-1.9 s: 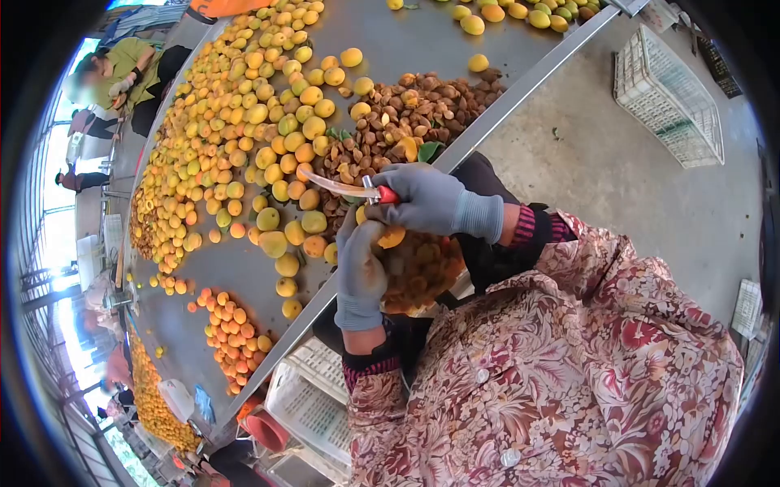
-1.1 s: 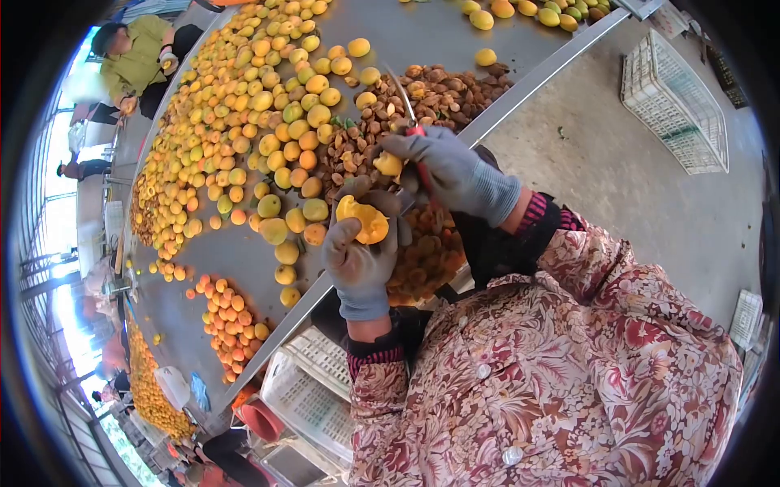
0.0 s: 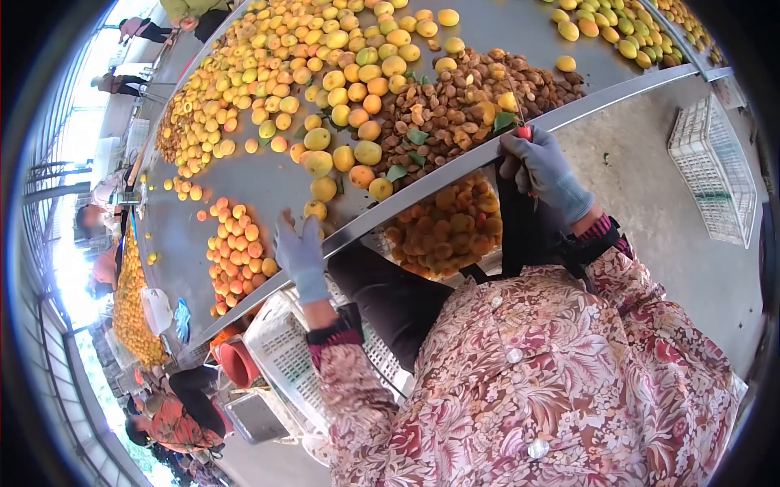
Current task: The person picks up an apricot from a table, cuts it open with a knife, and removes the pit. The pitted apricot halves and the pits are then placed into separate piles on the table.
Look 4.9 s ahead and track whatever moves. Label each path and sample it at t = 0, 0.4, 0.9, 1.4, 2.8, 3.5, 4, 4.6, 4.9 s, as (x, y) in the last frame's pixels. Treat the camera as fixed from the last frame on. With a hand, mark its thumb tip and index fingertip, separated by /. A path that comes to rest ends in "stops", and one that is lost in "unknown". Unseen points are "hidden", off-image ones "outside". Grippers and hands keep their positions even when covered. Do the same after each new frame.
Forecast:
red-handled curved knife: (523, 129) (523, 130) (514, 138) (626, 92) (606, 119) (597, 104) (553, 129) (515, 240) (503, 238)
yellow apricot with dark stem end: (314, 211) (316, 202) (363, 206) (459, 206) (458, 196) (495, 216) (463, 200) (423, 197) (417, 202)
left hand: (305, 212)/(283, 205) (331, 211)/(298, 184) (374, 237)/(346, 167) (473, 224)/(453, 163) (490, 212)/(441, 154) (510, 226)/(493, 182) (490, 214)/(472, 172) (446, 219)/(404, 159) (437, 223)/(402, 169)
right hand: (506, 131)/(503, 146) (506, 139)/(504, 150) (507, 148)/(492, 160) (609, 74)/(559, 53) (589, 109)/(550, 116) (570, 87)/(521, 87) (543, 99)/(509, 101) (511, 263)/(519, 265) (501, 261)/(508, 263)

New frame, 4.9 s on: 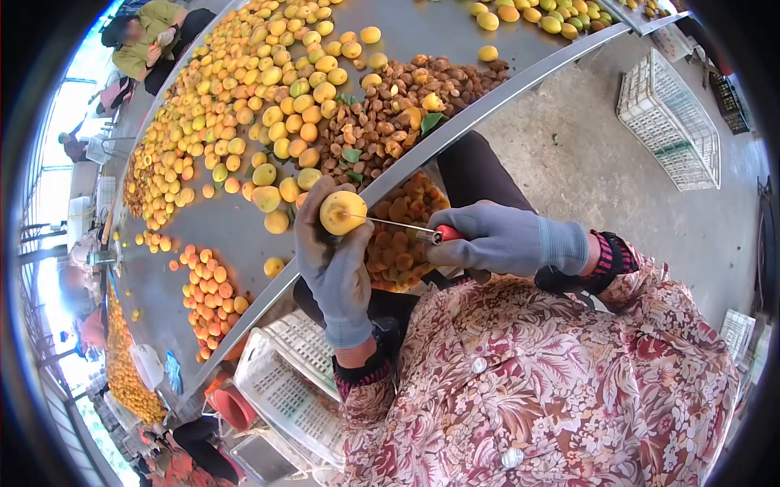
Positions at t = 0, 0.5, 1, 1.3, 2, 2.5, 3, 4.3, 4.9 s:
red-handled curved knife: (434, 231) (432, 234) (417, 221) (416, 216) (424, 209) (429, 212) (428, 197) (420, 142) (416, 132)
yellow apricot with dark stem end: (344, 213) (351, 221) (368, 201) (374, 194) (388, 180) (389, 185) (395, 168) (412, 187) (400, 185)
left hand: (365, 229)/(325, 185) (369, 228)/(332, 195) (351, 216)/(377, 182) (357, 205)/(388, 171) (382, 193)/(401, 165) (374, 191)/(401, 170) (380, 182)/(410, 156) (446, 193)/(397, 169) (425, 190)/(380, 175)
right hand: (434, 253)/(447, 255) (430, 258)/(456, 257) (413, 241)/(433, 234) (409, 238)/(433, 237) (417, 226)/(439, 227) (423, 226)/(440, 224) (422, 212)/(440, 212) (408, 154)/(407, 170) (390, 144)/(395, 170)

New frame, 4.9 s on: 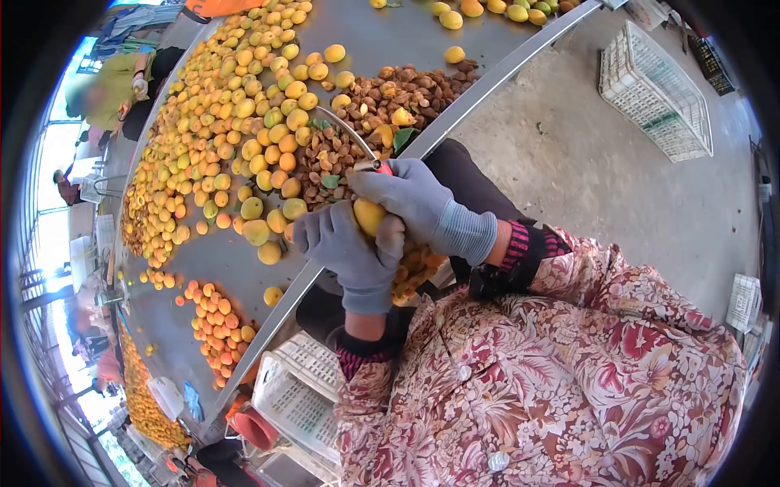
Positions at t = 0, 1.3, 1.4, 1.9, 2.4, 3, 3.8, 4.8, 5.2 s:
red-handled curved knife: (377, 162) (403, 93) (415, 98) (399, 141) (391, 89) (400, 67) (393, 67) (343, 119) (355, 179)
yellow apricot with dark stem end: (369, 215) (343, 239) (359, 238) (377, 230) (366, 192) (352, 160) (354, 154) (332, 175) (352, 200)
left hand: (394, 216)/(351, 206) (311, 243)/(343, 198) (327, 236)/(363, 204) (409, 235)/(363, 197) (340, 175)/(363, 172) (335, 148)/(338, 140) (342, 141)/(349, 136) (308, 162)/(340, 153) (327, 178)/(356, 181)
right hand: (352, 179)/(363, 202) (367, 113)/(326, 98) (372, 110)/(326, 100) (353, 155)/(329, 146) (349, 116)/(336, 104) (363, 78)/(356, 68) (353, 71)/(343, 65) (331, 147)/(335, 154) (356, 206)/(355, 193)

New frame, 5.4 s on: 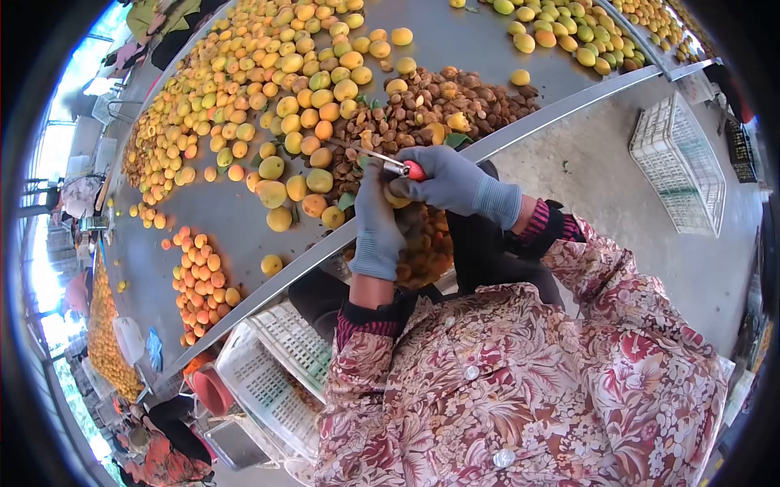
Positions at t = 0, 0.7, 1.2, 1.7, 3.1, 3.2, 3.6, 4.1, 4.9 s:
red-handled curved knife: (403, 167) (425, 128) (432, 140) (453, 110) (509, 102) (489, 119) (465, 217) (456, 227) (438, 213)
yellow apricot with dark stem end: (396, 195) (398, 197) (426, 230) hidden hidden hidden hidden hidden hidden
yellow apricot: (272, 264) (272, 264) (272, 264) (271, 265) (429, 189) (433, 190) (390, 177) (396, 189) (404, 180)
left hand: (373, 158)/(400, 171) (375, 166)/(403, 170) (409, 208)/(413, 202) (274, 265)/(273, 241) (420, 195)/(412, 161) (429, 196)/(413, 163) (382, 196)/(368, 147) (385, 202)/(385, 157) (370, 183)/(405, 170)
right hand: (399, 194)/(399, 180) (399, 151)/(396, 158) (420, 155)/(414, 139) (434, 118)/(424, 121) (479, 93)/(450, 77) (486, 84)/(467, 68) (460, 236)/(452, 241) (449, 245)/(462, 250) (433, 225)/(440, 237)

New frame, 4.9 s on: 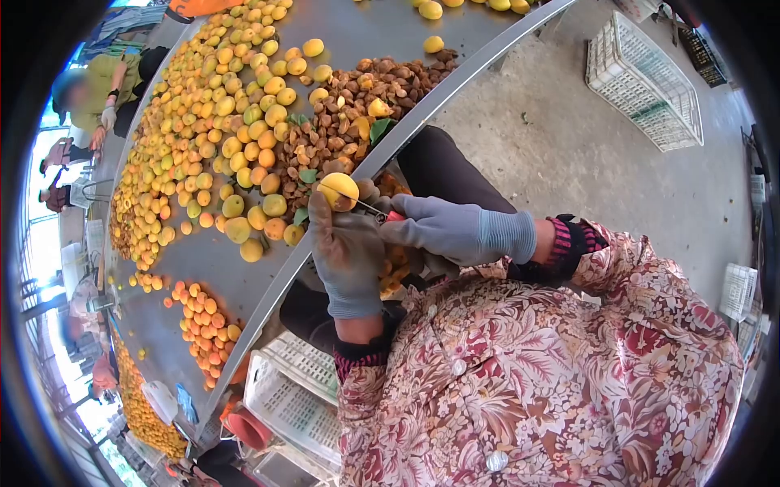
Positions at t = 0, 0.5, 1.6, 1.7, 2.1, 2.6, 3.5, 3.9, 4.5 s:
red-handled curved knife: (385, 214) (391, 213) (390, 211) (383, 210) (384, 202) (395, 201) (349, 156) (343, 136) (338, 133)
yellow apricot: (338, 192) (352, 196) (349, 185) (352, 178) (368, 174) (357, 173) (342, 203) (328, 178) (325, 174)
left hand: (307, 206)/(340, 179) (340, 198)/(351, 174) (394, 212)/(338, 176) (371, 206)/(347, 171) (339, 179)/(395, 172) (327, 177)/(371, 161) (365, 194)/(331, 176) (325, 164)/(324, 164) (332, 168)/(309, 161)
right hand: (381, 230)/(398, 237) (383, 224)/(394, 236) (391, 235)/(390, 235) (387, 214)/(386, 228) (391, 227)/(388, 213) (399, 216)/(405, 212) (330, 170)/(337, 191) (323, 153)/(338, 172) (318, 146)/(323, 169)

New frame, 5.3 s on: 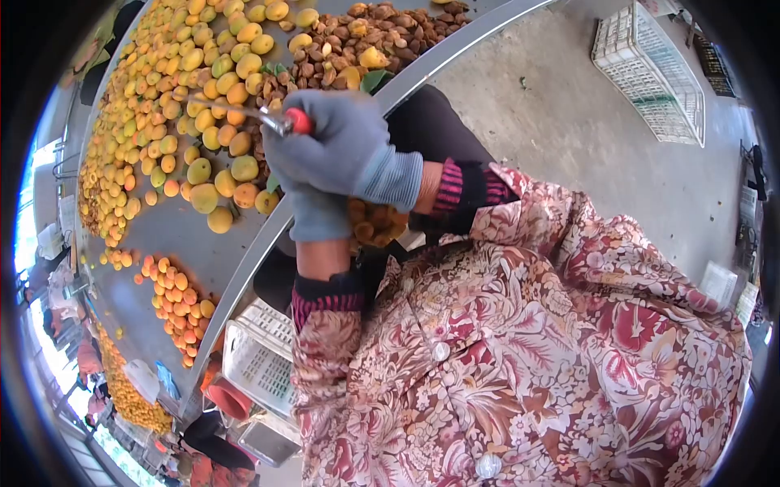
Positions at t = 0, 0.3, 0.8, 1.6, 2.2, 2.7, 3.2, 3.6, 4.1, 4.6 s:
red-handled curved knife: (282, 122) (350, 98) (355, 117) (344, 173) (339, 163) (355, 150) (386, 84) (426, 84) (390, 110) (452, 19)
yellow apricot: (290, 149) (289, 151) (280, 175) (279, 178) (294, 174) (297, 180) (292, 151) (276, 130) hidden hidden
apricot half with pit: hidden (327, 102) (330, 117) hidden hidden hidden hidden (405, 94) (368, 147) (319, 182)
left hand: (262, 120)/(288, 101) (265, 129)/(303, 130) (299, 189)/(275, 136) (292, 197)/(270, 148) (288, 186)/(296, 148) (281, 199)/(304, 155) (302, 171)/(297, 124) (296, 136)/(274, 108) (379, 180)/(334, 129) (361, 194)/(304, 146)
right hand: (270, 138)/(295, 136) (339, 132)/(315, 72) (327, 103)/(301, 99) (348, 193)/(357, 171) (353, 176)/(365, 149) (363, 160)/(374, 137) (373, 104)/(390, 114) (407, 63)/(387, 95) (370, 106)/(342, 135) outside/(359, 6)

